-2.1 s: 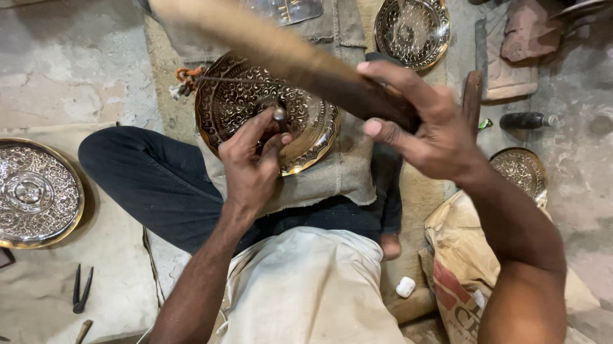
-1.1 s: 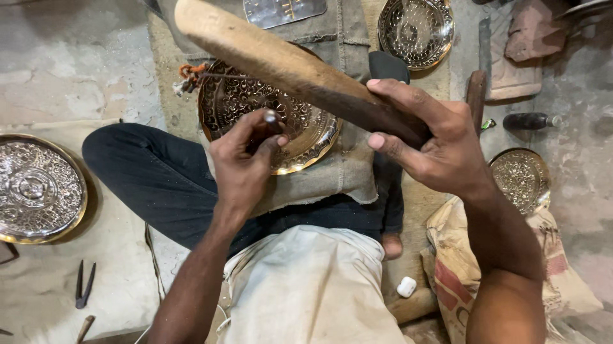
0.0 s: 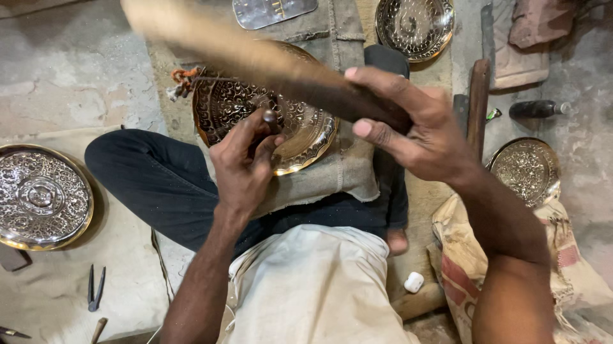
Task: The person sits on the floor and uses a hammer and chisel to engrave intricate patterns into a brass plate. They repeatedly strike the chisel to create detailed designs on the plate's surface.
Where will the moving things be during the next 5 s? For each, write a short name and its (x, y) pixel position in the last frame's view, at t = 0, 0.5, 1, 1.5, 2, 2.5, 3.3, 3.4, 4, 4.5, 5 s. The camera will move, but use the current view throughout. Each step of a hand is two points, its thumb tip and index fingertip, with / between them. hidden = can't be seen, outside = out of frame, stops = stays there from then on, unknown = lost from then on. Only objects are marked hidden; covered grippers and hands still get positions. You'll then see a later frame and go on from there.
wooden mallet stick: (268, 65) (271, 64) (291, 113) (292, 96) (309, 69) (412, 116) (389, 124) (389, 117) (385, 117) (384, 116) (398, 109)
small metal chisel: (267, 123) (268, 124) (268, 132) (273, 127) (278, 120) (306, 117) (316, 114) (315, 113) (320, 111) (323, 111) (325, 113)
left hand: (270, 135)/(271, 114) (270, 137)/(270, 112) (270, 135)/(279, 125) (271, 139)/(274, 110) (276, 133)/(276, 109) (303, 124)/(321, 108) (304, 125)/(319, 96) (303, 125)/(319, 97) (298, 119)/(324, 93) (298, 121)/(328, 96) (307, 115)/(335, 93)
right hand: (353, 133)/(345, 85) (354, 135)/(349, 82) (356, 148)/(346, 104) (356, 148)/(352, 100) (371, 146)/(367, 98) (384, 189)/(385, 175) (377, 191)/(380, 180) (387, 186)/(386, 177) (381, 180)/(387, 169) (378, 190)/(382, 178) (386, 190)/(387, 177)

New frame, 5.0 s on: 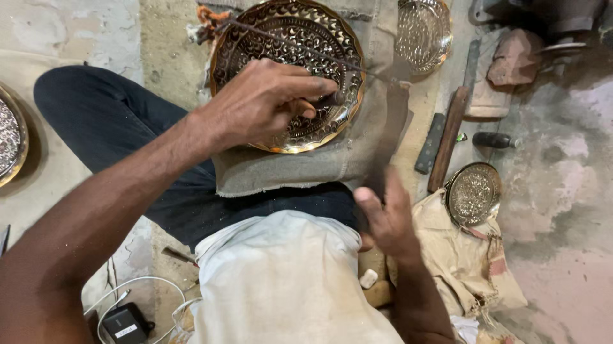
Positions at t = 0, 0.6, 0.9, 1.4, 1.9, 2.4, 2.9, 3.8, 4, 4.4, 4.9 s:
wooden mallet stick: (395, 113) (462, 149) (400, 131) (353, 131) (408, 147) (351, 142) (388, 137) (362, 114) (455, 98) (438, 96) (381, 105)
small metal chisel: (328, 100) (325, 108) (322, 105) (319, 106) (323, 110) (323, 112) (325, 110) (319, 93) stops
left hand: (308, 98)/(342, 83) (309, 114)/(333, 101) (306, 113)/(333, 91) (306, 112)/(334, 95) (310, 114)/(337, 99) (303, 112)/(332, 102) (305, 110)/(332, 99) (303, 92)/(335, 70) (308, 89)/(339, 69) (306, 93)/(338, 72) (310, 100)/(337, 76)
right hand: (371, 187)/(370, 175) (377, 195)/(372, 181) (367, 192)/(364, 184) (355, 194)/(354, 185) (359, 197)/(353, 185) (350, 202)/(347, 191) (354, 199)/(353, 188) (370, 176)/(374, 164) (374, 173)/(377, 156) (379, 178)/(385, 154) (368, 174)/(373, 157)

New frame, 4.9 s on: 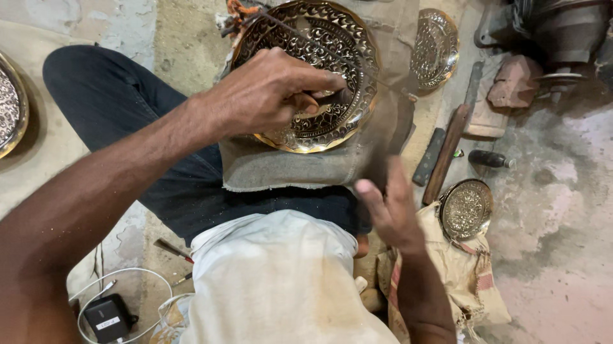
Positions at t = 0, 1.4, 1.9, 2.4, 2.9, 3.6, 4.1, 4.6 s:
wooden mallet stick: (388, 115) (453, 102) (501, 71) (346, 59) (412, 82) (412, 95) (449, 108) (482, 107)
small metal chisel: (333, 98) (333, 90) (321, 83) (315, 85) (348, 103) stops
left hand: (320, 104)/(349, 82) (321, 90)/(343, 75) (313, 92)/(335, 60) (320, 89)/(328, 66) (332, 98)/(361, 97) (335, 104)/(361, 83) (336, 99)/(361, 82) (332, 101)/(357, 85)
right hand: (370, 181)/(374, 166) (395, 171)/(391, 157) (428, 121)/(432, 111) (416, 100)/(423, 95) (394, 122)/(411, 115) (387, 125)/(401, 117) (393, 132)/(407, 128) (401, 132)/(417, 130)

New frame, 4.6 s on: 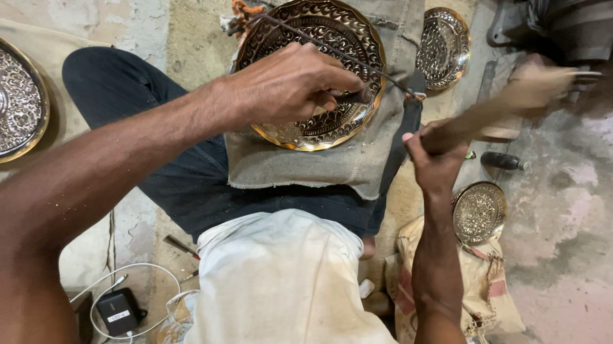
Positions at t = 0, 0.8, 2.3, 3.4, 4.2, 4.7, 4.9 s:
wooden mallet stick: (493, 107) (403, 102) (330, 89) (300, 53) (318, 64) (312, 49) (321, 69)
small metal chisel: (354, 97) (355, 85) (292, 114) (293, 103) (297, 99) stops
left hand: (338, 101)/(363, 85) (334, 91)/(360, 85) (307, 110)/(311, 95) (311, 105)/(304, 94) (304, 108)/(309, 89) (302, 111)/(306, 86) (298, 115)/(307, 89)
right hand: (410, 132)/(426, 130) (404, 143)/(421, 135) (396, 129)/(390, 86) (386, 126)/(379, 61) (391, 127)/(387, 69) (389, 120)/(382, 69) (386, 127)/(380, 68)

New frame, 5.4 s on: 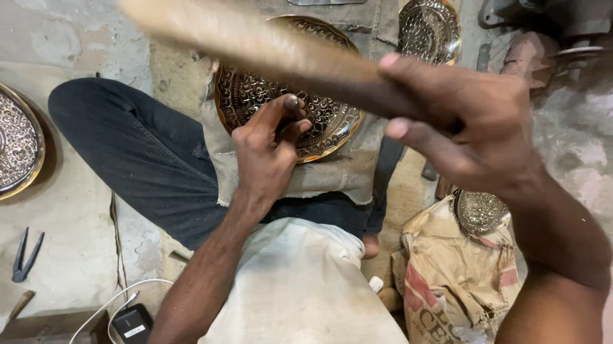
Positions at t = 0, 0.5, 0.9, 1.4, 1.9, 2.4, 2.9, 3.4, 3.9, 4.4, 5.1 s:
wooden mallet stick: (292, 59) (314, 56) (312, 74) (330, 57) (331, 60) (318, 85) (347, 99) (376, 96) (388, 100) (406, 86) (371, 99)
small metal chisel: (289, 109) (292, 109) (295, 107) (299, 106) (300, 107) (296, 111) (302, 110) (324, 115) (330, 127) (334, 114) (331, 111)
left hand: (292, 122)/(301, 102) (290, 128)/(297, 101) (296, 122)/(303, 96) (304, 121)/(303, 98) (301, 124)/(303, 98) (296, 121)/(307, 97) (307, 119)/(315, 108) (307, 131)/(329, 108) (313, 132)/(338, 114) (322, 129)/(341, 99) (315, 121)/(339, 97)
right hand: (382, 125)/(384, 68) (383, 121)/(375, 74) (386, 127)/(382, 78) (390, 125)/(386, 77) (387, 132)/(390, 72) (395, 133)/(394, 84) (397, 163)/(411, 116) (398, 164)/(420, 134) (389, 177)/(423, 143) (408, 153)/(437, 119) (406, 156)/(431, 118)

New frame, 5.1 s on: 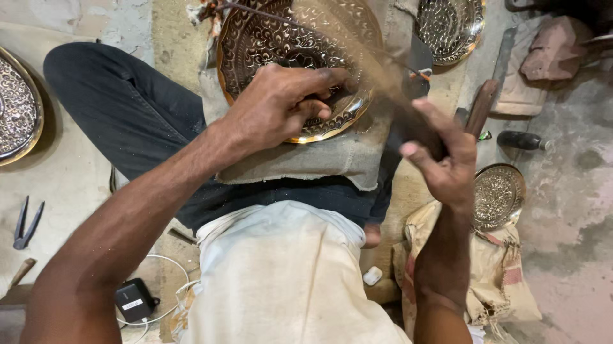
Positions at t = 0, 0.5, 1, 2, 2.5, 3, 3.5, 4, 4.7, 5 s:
wooden mallet stick: (383, 81) (382, 79) (384, 76) (439, 65) (434, 69) (385, 77) (358, 71) (406, 64) (462, 60) (418, 66)
small metal chisel: (340, 91) (338, 93) (337, 90) (330, 81) (325, 82) (325, 81) (319, 86) (322, 77) (327, 76) (332, 76)
left hand: (323, 101)/(350, 76) (326, 106)/(344, 79) (323, 96)/(345, 77) (322, 98)/(334, 62) (313, 95)/(328, 61) (319, 96)/(327, 63) (322, 93)/(330, 74) (319, 89)/(328, 62) (316, 88)/(330, 58) (320, 84)/(335, 58)
right hand: (416, 144)/(445, 105) (407, 144)/(430, 102) (408, 147)/(432, 109) (427, 122)/(460, 79) (416, 124)/(442, 75) (403, 135)/(425, 91) (401, 141)/(419, 96) (420, 128)/(460, 76) (431, 108)/(476, 59) (410, 118)/(454, 56)

